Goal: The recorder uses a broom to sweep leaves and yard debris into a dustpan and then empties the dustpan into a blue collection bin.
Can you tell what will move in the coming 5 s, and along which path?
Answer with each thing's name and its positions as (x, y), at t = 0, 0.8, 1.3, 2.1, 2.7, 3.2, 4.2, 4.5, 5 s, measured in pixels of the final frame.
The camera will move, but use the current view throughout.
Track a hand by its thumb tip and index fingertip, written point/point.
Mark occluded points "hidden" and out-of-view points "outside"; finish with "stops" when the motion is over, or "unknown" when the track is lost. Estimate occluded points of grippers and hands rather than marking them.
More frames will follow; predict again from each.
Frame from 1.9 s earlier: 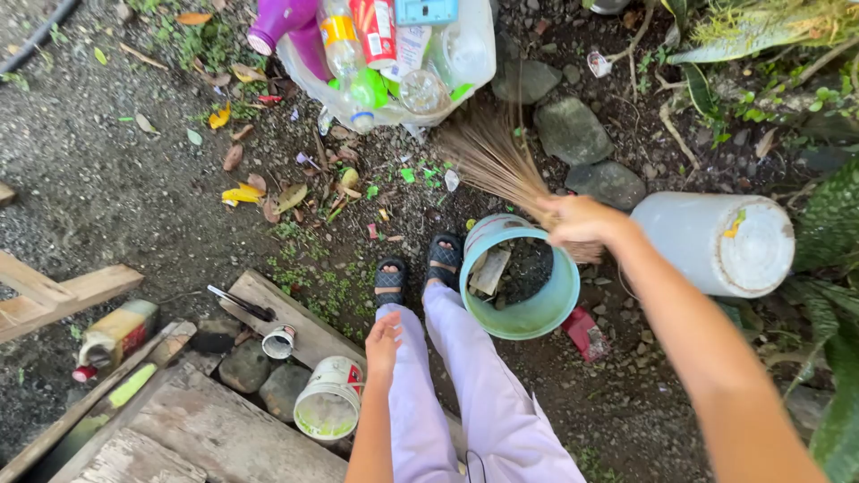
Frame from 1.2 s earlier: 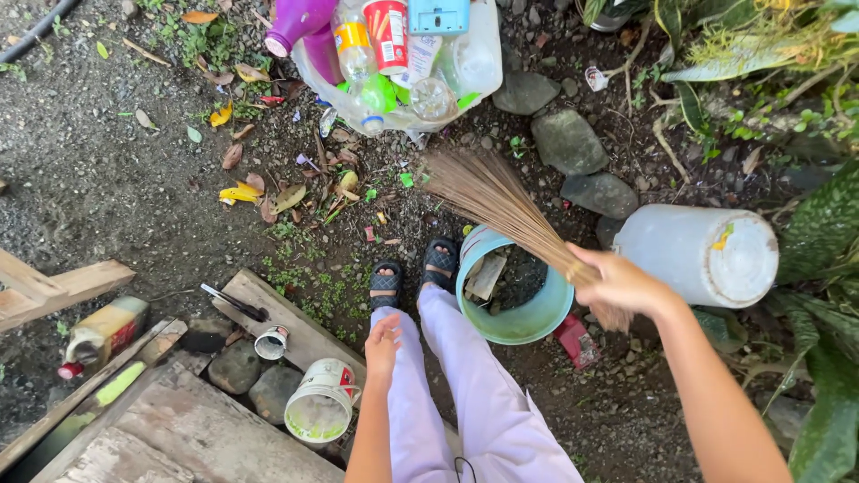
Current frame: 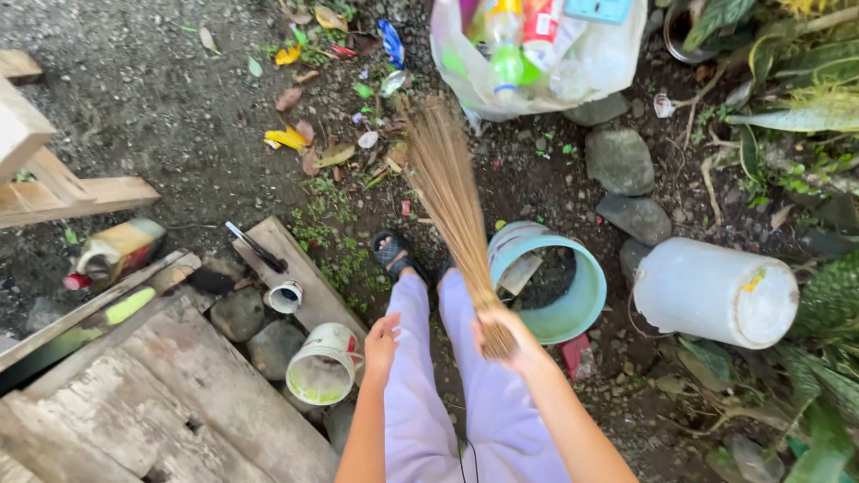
brown stick broom: (456, 221) (435, 270) (377, 193) (444, 254) (418, 197) (335, 91) (327, 243) (329, 233) (263, 154)
left hand: (389, 323)/(398, 314) (337, 307)/(348, 295) (327, 306)/(339, 298) (344, 299)/(356, 287) (330, 306)/(340, 293) (330, 303)/(338, 288) (399, 306)/(390, 286) (410, 339)/(401, 320) (402, 311)/(399, 300)
right hand: (484, 311)/(478, 310) (426, 331)/(418, 324) (387, 289)/(380, 277) (440, 320)/(432, 313) (430, 275)/(421, 268) (350, 199)/(346, 189) (373, 282)/(380, 288) (369, 280)/(377, 287) (296, 185)/(306, 189)

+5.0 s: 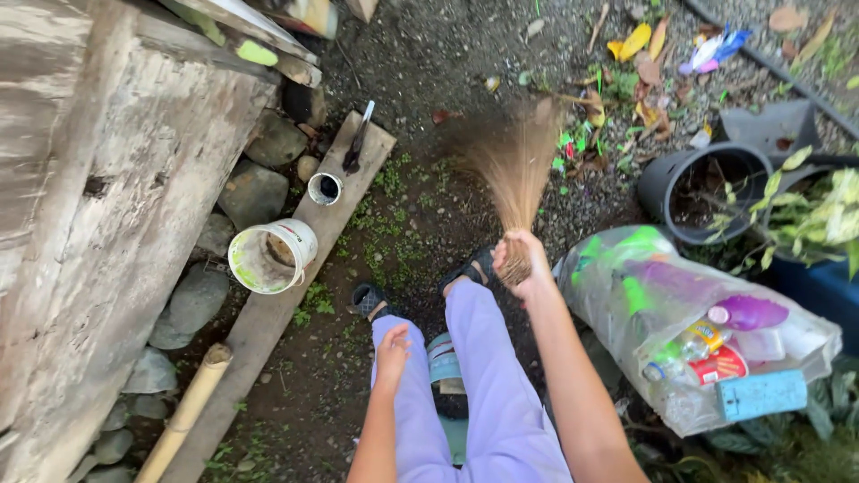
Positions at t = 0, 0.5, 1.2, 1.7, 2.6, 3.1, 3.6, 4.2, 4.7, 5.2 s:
brown stick broom: (515, 195) (473, 191) (283, 177) (257, 185) (305, 125) (274, 171) (334, 100) (407, 126) (635, 135) (691, 163)
left hand: (402, 335)/(407, 325) (399, 321)/(403, 306) (348, 325)/(348, 313) (326, 323)/(327, 308) (309, 295)/(317, 281) (316, 290)/(324, 277) (317, 287)/(327, 272) (320, 258)/(335, 245) (405, 281)/(420, 263) (440, 248)/(455, 233)
right hand: (502, 234)/(501, 242) (481, 229)/(470, 239) (284, 211)/(286, 220) (262, 224)/(261, 232) (316, 170)/(315, 172) (292, 202)/(283, 212) (347, 156)/(337, 158) (426, 184)/(420, 187) (582, 203)/(564, 202) (664, 214)/(659, 221)

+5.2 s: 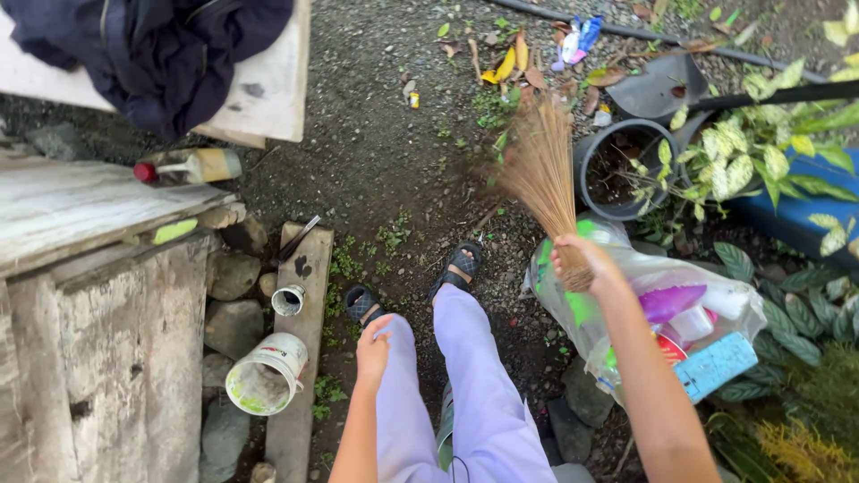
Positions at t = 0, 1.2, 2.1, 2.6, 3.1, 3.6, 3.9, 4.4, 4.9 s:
brown stick broom: (553, 195) (471, 290) (486, 228) (507, 219) (509, 242) (508, 217) (560, 119) (518, 136) (412, 109)
left hand: (383, 338)/(391, 318) (366, 201)/(385, 196) (381, 193)/(398, 194) (377, 193)/(397, 193) (389, 185)/(407, 186) (378, 183)/(398, 183) (383, 175)/(400, 174) (362, 166)/(381, 161) (361, 180)/(375, 168)
right hand: (549, 247)/(549, 254) (472, 296)/(469, 300) (442, 271)/(439, 267) (461, 262)/(462, 255) (463, 286)/(492, 282) (479, 216)/(475, 218) (499, 171)/(506, 171) (512, 142)/(508, 144) (414, 179)/(411, 177)

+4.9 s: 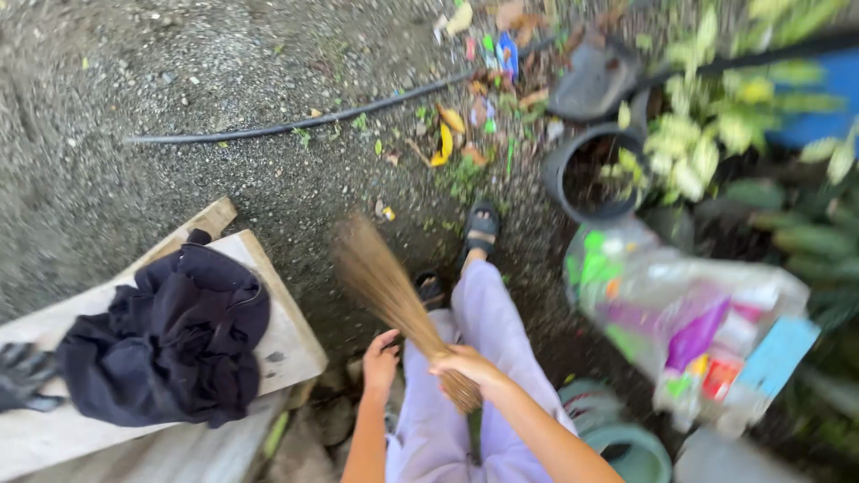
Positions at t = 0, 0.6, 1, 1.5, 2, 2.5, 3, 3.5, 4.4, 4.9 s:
brown stick broom: (400, 306) (452, 215) (559, 94) (563, 142) (574, 165) (565, 164) (567, 61) (484, 76) outside outside
left hand: (392, 348)/(396, 330) (444, 306)/(443, 285) (433, 313)/(435, 290) (455, 278)/(457, 258) (457, 295)/(461, 270) (462, 273)/(466, 250) (440, 270)/(442, 249) (413, 250)/(418, 228) (374, 202)/(377, 182) (431, 134)/(438, 115)
right hand: (433, 370)/(430, 360) (490, 290)/(491, 283) (566, 205)/(571, 195) (586, 201)/(588, 207) (610, 214)/(610, 213) (616, 231)/(619, 234) (550, 197)/(554, 183) (494, 111)/(493, 120) (503, 34)/(507, 36) (590, 8)/(584, 21)

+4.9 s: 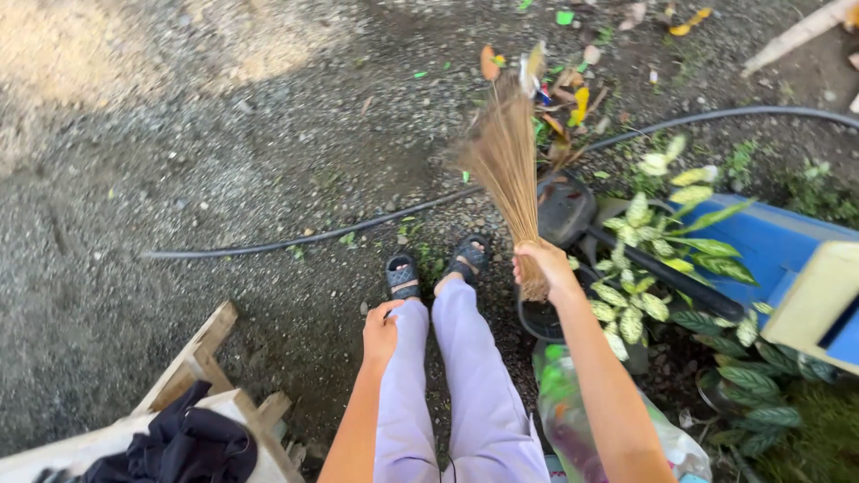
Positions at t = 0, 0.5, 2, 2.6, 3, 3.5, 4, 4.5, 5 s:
brown stick broom: (514, 188) (603, 166) (527, 249) (482, 219) (635, 77) (510, 234) (545, 225) (586, 175) (582, 169)
black long-handled dustpan: (564, 212) (564, 212) (463, 25) (441, 61) (440, 59) (473, 80) (467, 93) (485, 90) (478, 87)
left hand: (392, 318)/(398, 303) (634, 285)/(641, 303) (426, 109)/(410, 74) (391, 96)/(383, 65) (388, 89)/(383, 55) (418, 96)/(418, 64) (434, 107)/(439, 82) (451, 99)/(461, 77) (442, 96)/(452, 75)
right hand: (514, 250)/(513, 251) (620, 286)/(566, 244) (508, 263)/(493, 259) (453, 224)/(445, 225) (577, 104)/(564, 102) (485, 228)/(478, 231) (491, 251)/(514, 250) (510, 219)/(540, 221) (524, 199)/(535, 195)

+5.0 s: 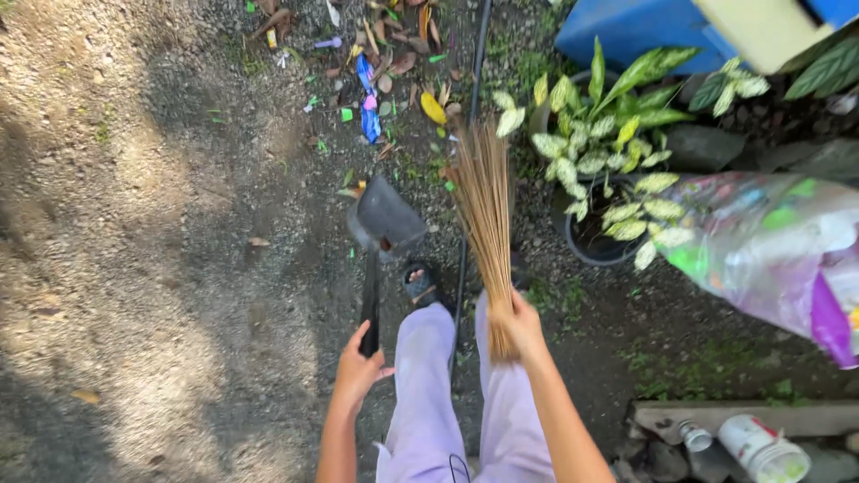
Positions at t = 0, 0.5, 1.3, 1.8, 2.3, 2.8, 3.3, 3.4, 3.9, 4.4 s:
brown stick broom: (490, 235) (506, 193) (483, 235) (462, 133) (398, 156) (356, 269) (299, 281) (266, 320) (252, 118) (265, 189)
black long-handled dustpan: (383, 221) (390, 212) (374, 252) (366, 309) (346, 333) (334, 344) (268, 378) (243, 385) (121, 359) (200, 275)
left hand: (383, 350)/(369, 320) (423, 338)/(402, 311) (469, 373)/(437, 361) (477, 382)/(449, 380) (472, 388)/(443, 387) (444, 381)/(420, 378) (348, 400)/(335, 407) (336, 409)/(321, 416) (241, 395)/(223, 397) (220, 391)/(213, 400)
right hand: (492, 312)/(493, 290) (536, 279)/(546, 234) (542, 264)/(539, 265) (516, 234)/(503, 224) (431, 204)/(436, 207) (394, 268)/(402, 271) (348, 309)/(360, 312) (309, 329)/(323, 333) (285, 164)/(297, 165) (305, 203)/(316, 204)

